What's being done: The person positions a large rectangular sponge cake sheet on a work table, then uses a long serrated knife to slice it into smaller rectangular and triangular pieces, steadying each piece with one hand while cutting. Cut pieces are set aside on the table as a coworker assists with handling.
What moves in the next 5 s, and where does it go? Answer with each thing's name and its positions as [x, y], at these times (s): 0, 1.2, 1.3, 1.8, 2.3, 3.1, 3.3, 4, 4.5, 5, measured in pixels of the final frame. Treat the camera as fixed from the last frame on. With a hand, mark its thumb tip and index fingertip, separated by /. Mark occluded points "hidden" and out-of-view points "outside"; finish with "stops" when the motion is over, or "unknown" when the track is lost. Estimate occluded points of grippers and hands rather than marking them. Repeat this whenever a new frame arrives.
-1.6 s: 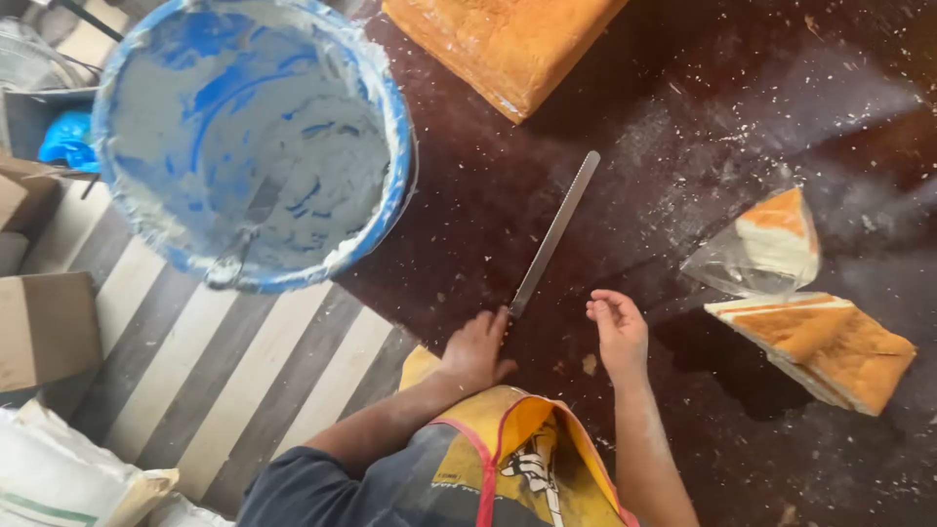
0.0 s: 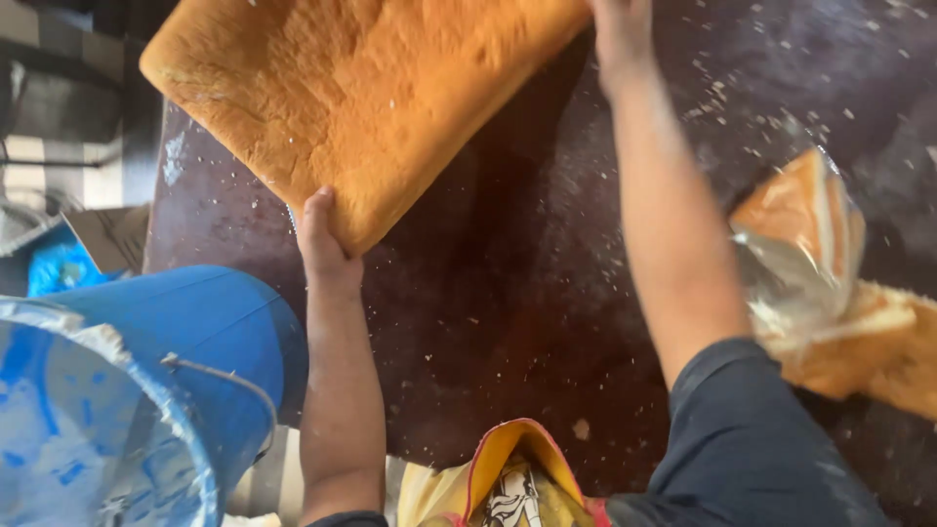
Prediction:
large sponge cake sheet: [359, 88] [504, 444] [489, 417] [502, 408] [513, 439] [512, 415] [518, 424] [509, 424] [522, 423] [512, 437]
left hand: [323, 195]/[317, 168] [378, 426]/[374, 389] [366, 423]/[360, 387] [376, 417]/[362, 381] [402, 428]/[382, 387] [360, 408]/[360, 394] [359, 411]/[359, 394] [345, 369]/[349, 363] [347, 371]/[358, 356] [350, 347]/[350, 323]
right hand: outside [598, 446]/[651, 419] [551, 403]/[587, 363] [481, 352]/[498, 303] outside [586, 447]/[607, 422] [596, 448]/[611, 417] [609, 385]/[602, 362] [612, 402]/[623, 371] [599, 397]/[607, 378]

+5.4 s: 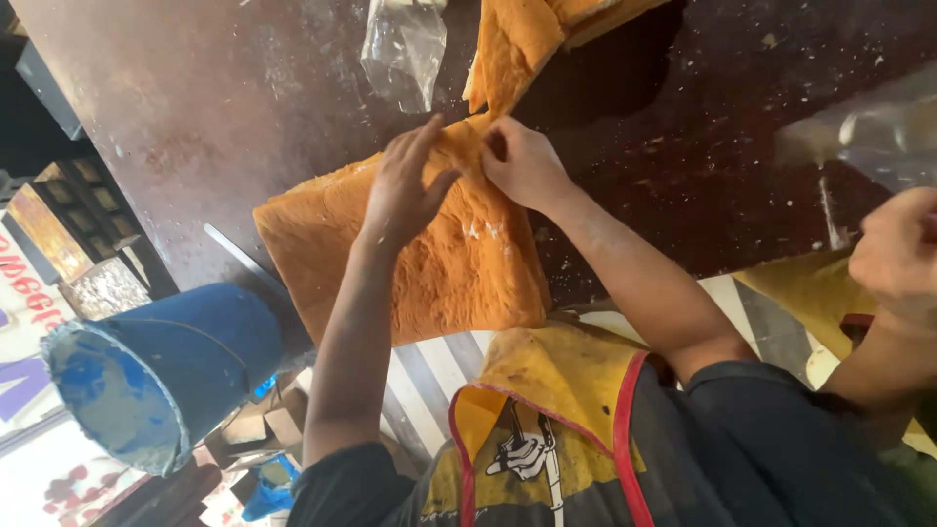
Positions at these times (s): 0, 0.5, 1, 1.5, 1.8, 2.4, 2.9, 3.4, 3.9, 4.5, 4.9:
large sponge cake sheet: [414, 246] [417, 243] [426, 249] [458, 233] [455, 191] [381, 207] [378, 207] [380, 188] [368, 183] [391, 177] [432, 180]
left hand: [450, 168]/[433, 116] [462, 139]/[464, 111] [467, 140]/[468, 113] [392, 245]/[369, 220] [367, 273]/[351, 264] [348, 257]/[316, 235] [349, 250]/[317, 229] [359, 233]/[343, 226] [343, 238]/[312, 225] [309, 243]/[306, 219] [390, 146]/[354, 88]
right hand: [482, 150]/[489, 142] [509, 177]/[513, 169] [535, 222]/[539, 218] [613, 236]/[623, 209] [616, 122]/[626, 98] [403, 142]/[390, 101] [292, 109]/[281, 91] [285, 106]/[281, 89] [285, 90]/[266, 41] [463, 63]/outside [403, 142]/[379, 86]

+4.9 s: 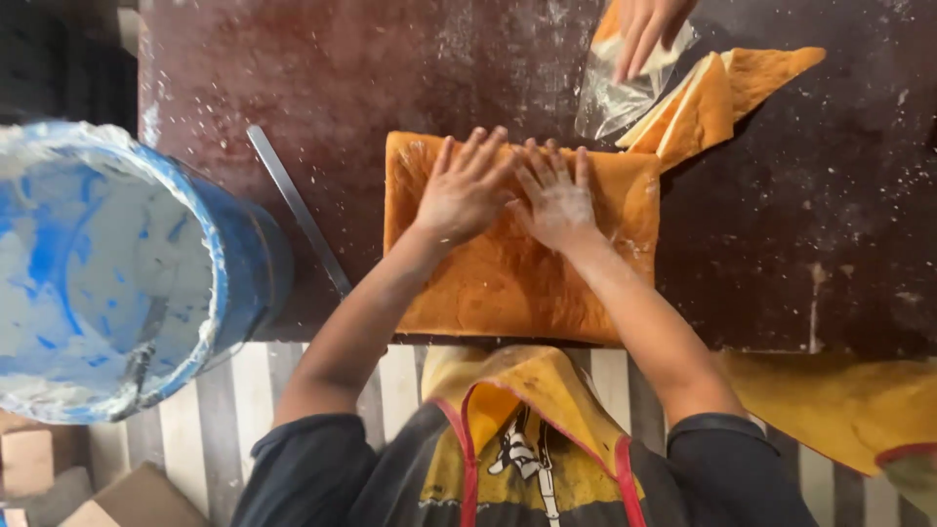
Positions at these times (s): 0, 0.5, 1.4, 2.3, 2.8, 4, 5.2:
large sponge cake sheet: [521, 242] [519, 203] [420, 271] [549, 383] [557, 355] [612, 229] [526, 301]
left hand: [514, 201]/[516, 148] [447, 173]/[428, 143] [385, 302]/[399, 247] [308, 283]/[284, 253] [539, 227]/[536, 199] [571, 212]/[584, 170] [380, 292]/[354, 266]
right hand: [508, 202]/[514, 155] [603, 177]/[625, 133] [532, 319]/[540, 276] [575, 300]/[584, 269] [590, 262]/[580, 230] [573, 335]/[585, 293] [613, 231]/[631, 217]

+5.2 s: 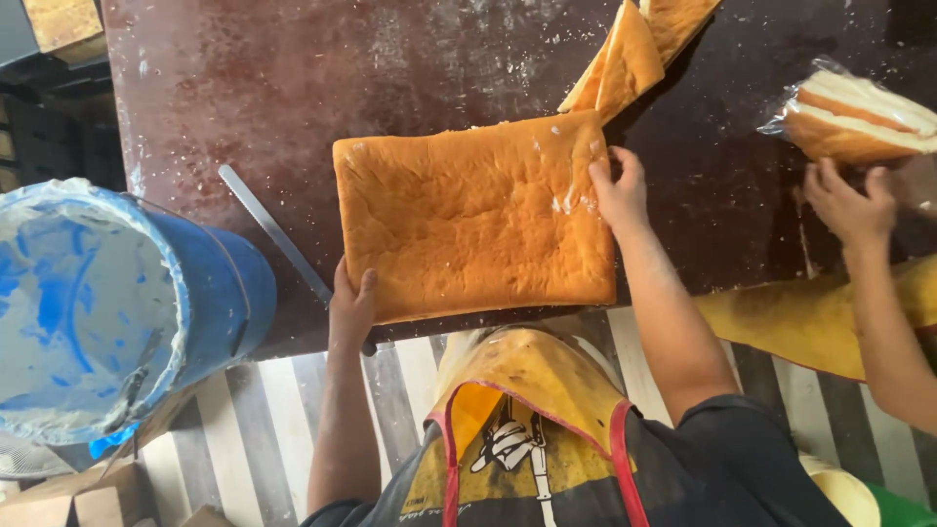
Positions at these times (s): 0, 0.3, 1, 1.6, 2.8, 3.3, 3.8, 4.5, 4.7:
large sponge cake sheet: [474, 220] [469, 223] [445, 235] [411, 202] stops
long serrated knife: [284, 246] [284, 246] [284, 246] [284, 246] [430, 195] [433, 201] [431, 210] [448, 206] [448, 206]
stack of triangular cake pieces: [632, 59] [632, 59] [642, 30] [536, 79] stops
left hand: [371, 271]/[345, 254] [363, 286]/[359, 272] [323, 300]/[316, 287] [324, 337]/[300, 331] [453, 322]/[435, 275] [453, 319]/[436, 280] [465, 316]/[443, 270] [459, 348]/[448, 299] [458, 322]/[443, 270]
right hand: [592, 165]/[610, 147] [601, 163]/[610, 148] [607, 66]/[604, 62] [613, 244]/[626, 210] [451, 178]/[454, 125] [453, 174]/[461, 123] [451, 162]/[452, 118] [458, 167]/[457, 130] [460, 178]/[457, 134]

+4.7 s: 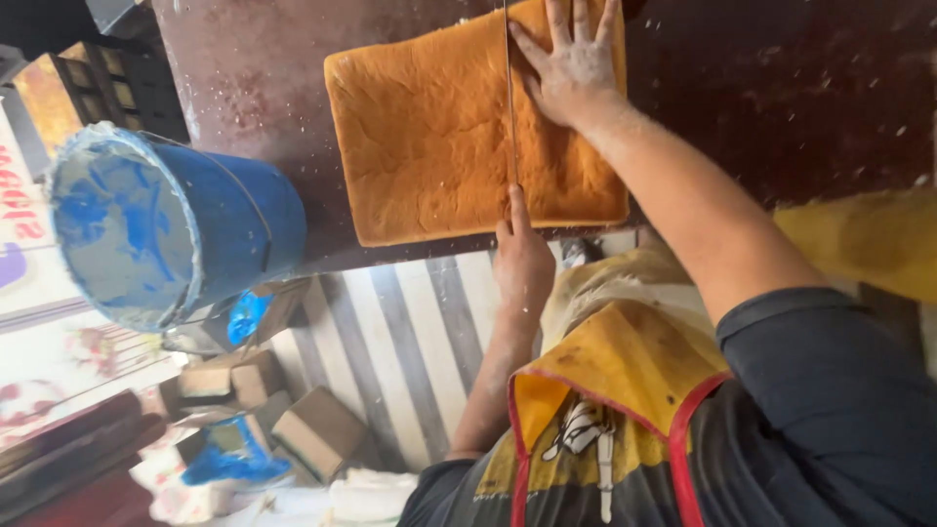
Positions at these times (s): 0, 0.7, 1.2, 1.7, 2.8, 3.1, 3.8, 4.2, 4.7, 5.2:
long serrated knife: [511, 110] [506, 125] [500, 113] [496, 111] [509, 193] [509, 204] [510, 175] [496, 229] [498, 223] [515, 99]
rectangular sponge cake strip: hidden hidden hidden hidden [553, 51] [553, 51] [553, 51] [536, 78] [566, 82] [628, 108]
left hand: [530, 242]/[509, 187] [526, 240]/[502, 187] [524, 213]/[500, 162] [528, 220]/[502, 173] [532, 273]/[513, 228] [534, 295]/[518, 254] [528, 250]/[511, 205] [527, 328]/[513, 291] [514, 309]/[503, 276] [521, 247]/[504, 220]
right hand: [518, 75]/[510, 18] [519, 154]/[511, 104] [518, 171]/[510, 125] [513, 175]/[501, 127] [512, 184]/[498, 135] [513, 184]/[501, 133] [514, 191]/[501, 139] [496, 14]/outside [544, 20]/outside [693, 47]/[710, 25]

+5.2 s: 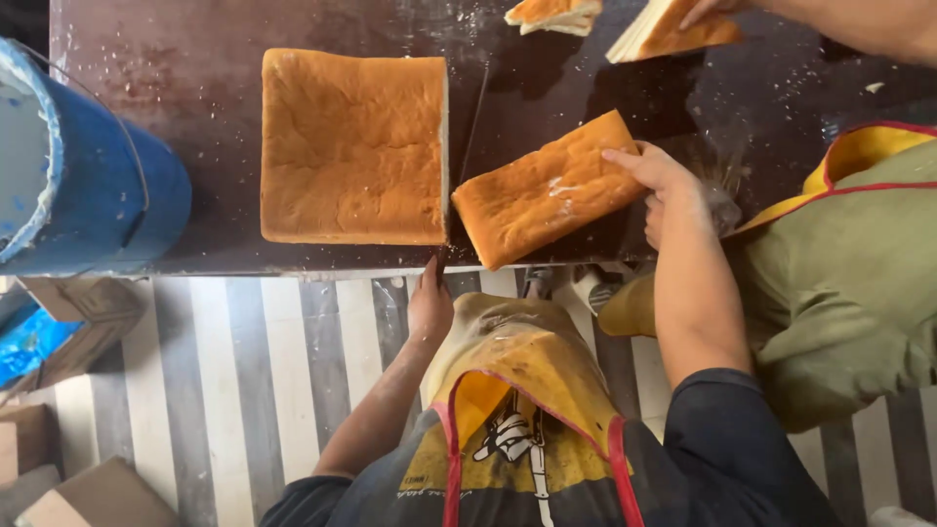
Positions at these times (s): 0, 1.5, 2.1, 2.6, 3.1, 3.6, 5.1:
long serrated knife: [466, 154] [427, 101] [460, 119] [447, 148] [446, 160] [456, 164] [468, 228]
rectangular sponge cake strip: [549, 190] [525, 169] [464, 146] stops
left hand: [443, 284]/[432, 256] [451, 181]/[436, 184] [456, 256]/[444, 210] [450, 291]/[440, 237] [445, 303]/[439, 245] [459, 305]/[450, 249] [460, 329]/[460, 281]
right hand: [605, 153]/[616, 144] [594, 189]/[610, 177] [465, 171]/[471, 132] [468, 158]/[470, 114] [470, 159]/[473, 113] [470, 165]/[478, 121] [441, 175]/[452, 126]

